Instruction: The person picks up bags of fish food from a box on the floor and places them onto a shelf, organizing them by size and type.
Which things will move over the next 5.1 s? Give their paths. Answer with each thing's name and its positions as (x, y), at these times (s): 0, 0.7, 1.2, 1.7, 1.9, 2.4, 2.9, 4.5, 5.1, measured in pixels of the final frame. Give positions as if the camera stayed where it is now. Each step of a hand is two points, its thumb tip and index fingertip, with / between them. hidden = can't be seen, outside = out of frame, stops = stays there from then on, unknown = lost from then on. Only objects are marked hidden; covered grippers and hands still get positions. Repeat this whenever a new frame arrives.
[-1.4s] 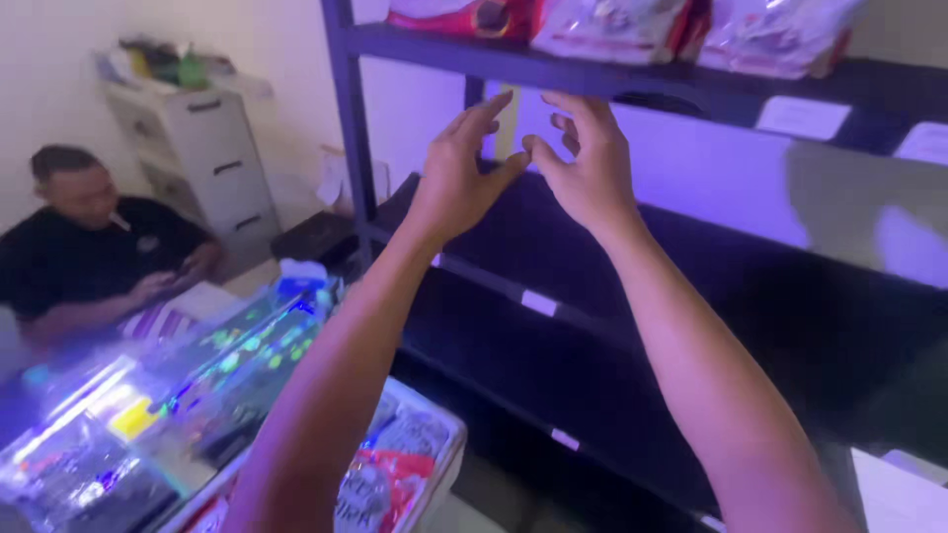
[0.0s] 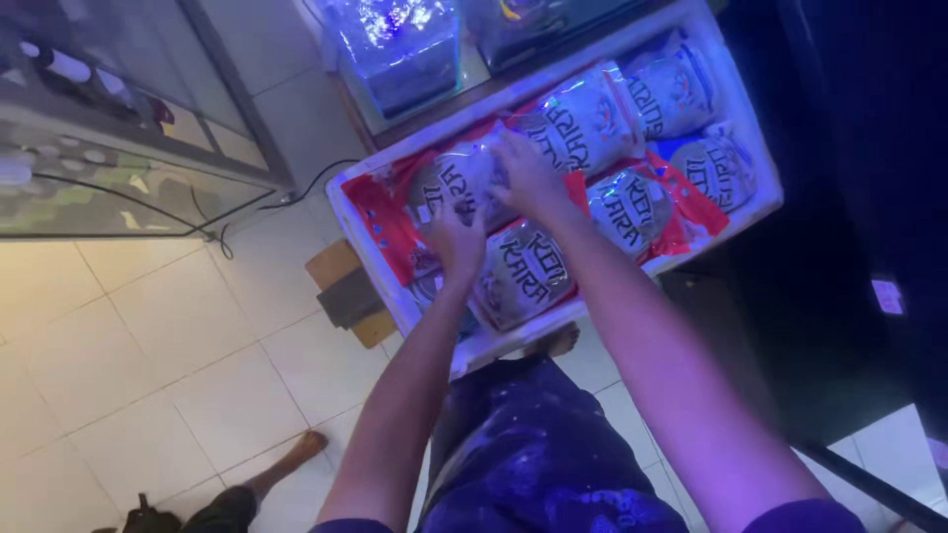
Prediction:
red Koi Kara fish food bag: (447, 190) (443, 200) (454, 204) (563, 168) (590, 191) (711, 214) outside hidden hidden
left hand: (484, 213)/(465, 200) (469, 190)/(474, 206) (486, 207)/(477, 216) (552, 218)/(511, 198) (577, 224)/(531, 210) (691, 261)/(648, 193) outside unknown
right hand: (493, 189)/(489, 149) (483, 199)/(474, 152) (500, 218)/(493, 154) (579, 215)/(602, 207) (606, 227)/(611, 231) (676, 252)/(666, 249) outside unknown

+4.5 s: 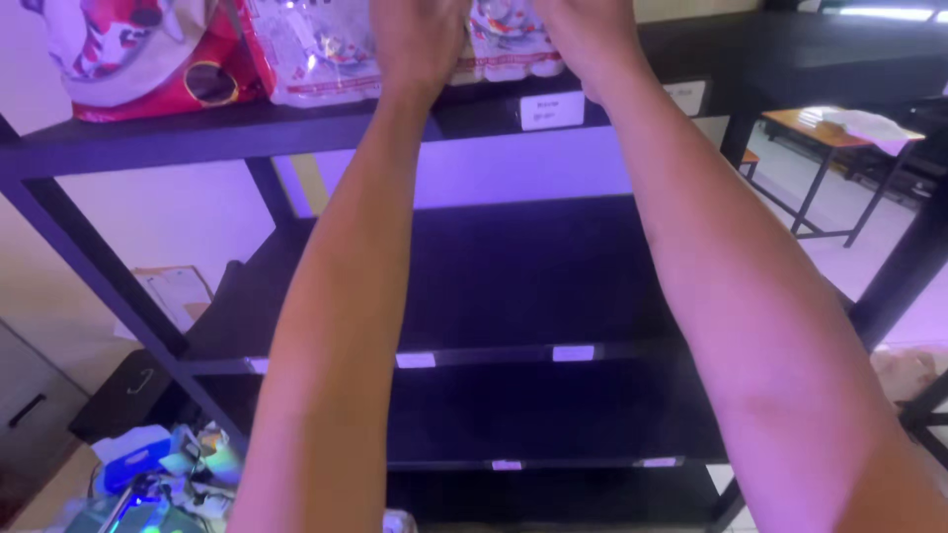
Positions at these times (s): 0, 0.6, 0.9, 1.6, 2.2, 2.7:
red Koi Kara fish food bag: (507, 27) outside outside outside outside outside
left hand: outside outside outside (487, 30)/outside (487, 75)/outside (486, 65)/outside
right hand: outside/(539, 5) outside outside (467, 38)/outside (485, 69)/outside (533, 65)/outside

